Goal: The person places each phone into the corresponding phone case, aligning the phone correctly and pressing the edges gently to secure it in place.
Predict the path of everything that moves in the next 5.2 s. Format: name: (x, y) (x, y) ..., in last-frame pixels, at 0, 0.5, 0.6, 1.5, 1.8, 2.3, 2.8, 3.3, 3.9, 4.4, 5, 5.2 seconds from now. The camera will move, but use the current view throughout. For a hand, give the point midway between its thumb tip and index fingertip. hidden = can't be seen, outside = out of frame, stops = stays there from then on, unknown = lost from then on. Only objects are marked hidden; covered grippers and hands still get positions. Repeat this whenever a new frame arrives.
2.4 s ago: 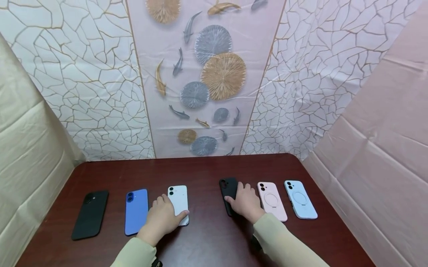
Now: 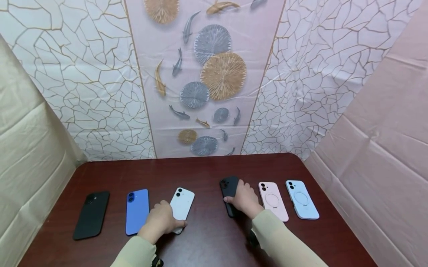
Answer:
white phone: (180, 209) (180, 211) (182, 211) (182, 209) (184, 203) (190, 204) (191, 205) (189, 204) stops
black phone case: (232, 196) (232, 196) (233, 196) (227, 197) (219, 194) (208, 197) (205, 201) (202, 202) stops
left hand: (180, 216) (178, 209) (179, 210) (181, 210) (183, 202) (190, 203) (193, 203) stops
right hand: (237, 188) (240, 184) (241, 183) (235, 181) (228, 180) (218, 184) (214, 192) (211, 192) stops

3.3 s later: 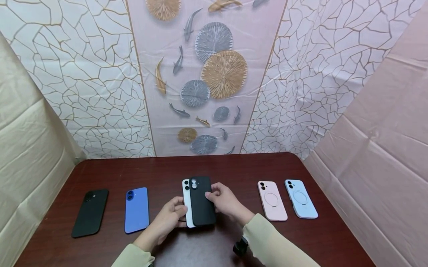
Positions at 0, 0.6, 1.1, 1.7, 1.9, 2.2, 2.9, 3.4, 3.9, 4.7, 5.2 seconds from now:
black phone case: (202, 201) (202, 201) (201, 202) (200, 203) (199, 203) (199, 203) (198, 205) (198, 206) (198, 212) stops

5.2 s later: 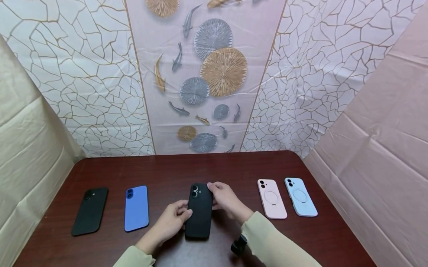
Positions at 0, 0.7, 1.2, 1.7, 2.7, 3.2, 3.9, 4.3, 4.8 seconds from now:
black phone case: (199, 211) (196, 205) (194, 209) (193, 210) (194, 212) (195, 209) (200, 195) stops
left hand: (198, 204) (192, 198) (189, 193) (189, 195) (188, 195) (192, 195) (199, 206) stops
right hand: (211, 186) (206, 193) (203, 196) (203, 196) (203, 198) (205, 195) (213, 183) stops

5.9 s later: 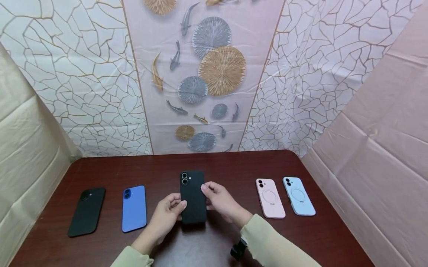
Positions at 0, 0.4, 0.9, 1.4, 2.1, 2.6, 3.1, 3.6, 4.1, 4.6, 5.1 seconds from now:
black phone case: (193, 197) (188, 191) (189, 192) (196, 203) (195, 207) (192, 201) (191, 202) (189, 201) (188, 200) stops
right hand: (204, 188) (200, 195) (200, 196) (208, 184) (208, 186) (203, 199) (204, 197) (203, 198) (200, 198) (198, 197) (196, 197)

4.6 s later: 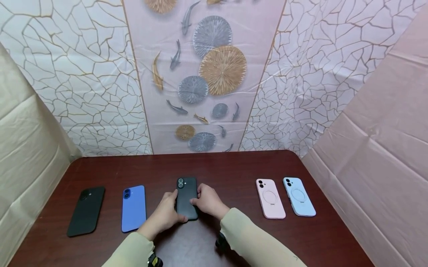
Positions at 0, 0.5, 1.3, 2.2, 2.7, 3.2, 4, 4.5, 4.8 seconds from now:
left hand: (188, 201) (186, 202) (187, 201) (187, 202) (187, 202) (174, 193) (142, 198) (140, 201) (140, 202)
right hand: (198, 197) (196, 197) (195, 192) (195, 192) (195, 192) (213, 186) (265, 185) (272, 189) (272, 190)

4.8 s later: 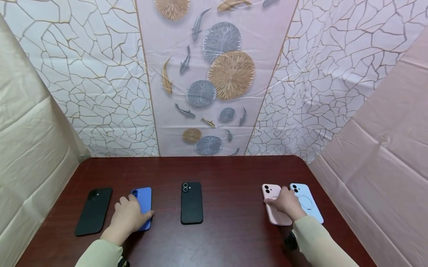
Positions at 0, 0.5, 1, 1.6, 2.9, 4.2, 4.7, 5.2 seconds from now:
blue phone: (141, 208) (140, 210) (140, 210) (141, 210) (142, 213) (186, 207) (194, 209) (195, 208)
pink phone case: (276, 204) (276, 204) (276, 204) (276, 203) (274, 199) (228, 198) (214, 202) (212, 205)
left hand: (146, 203) (145, 207) (144, 208) (144, 208) (144, 203) (184, 201) (194, 202) (197, 200)
right hand: (279, 195) (277, 197) (276, 198) (277, 198) (281, 189) (236, 186) (222, 189) (220, 192)

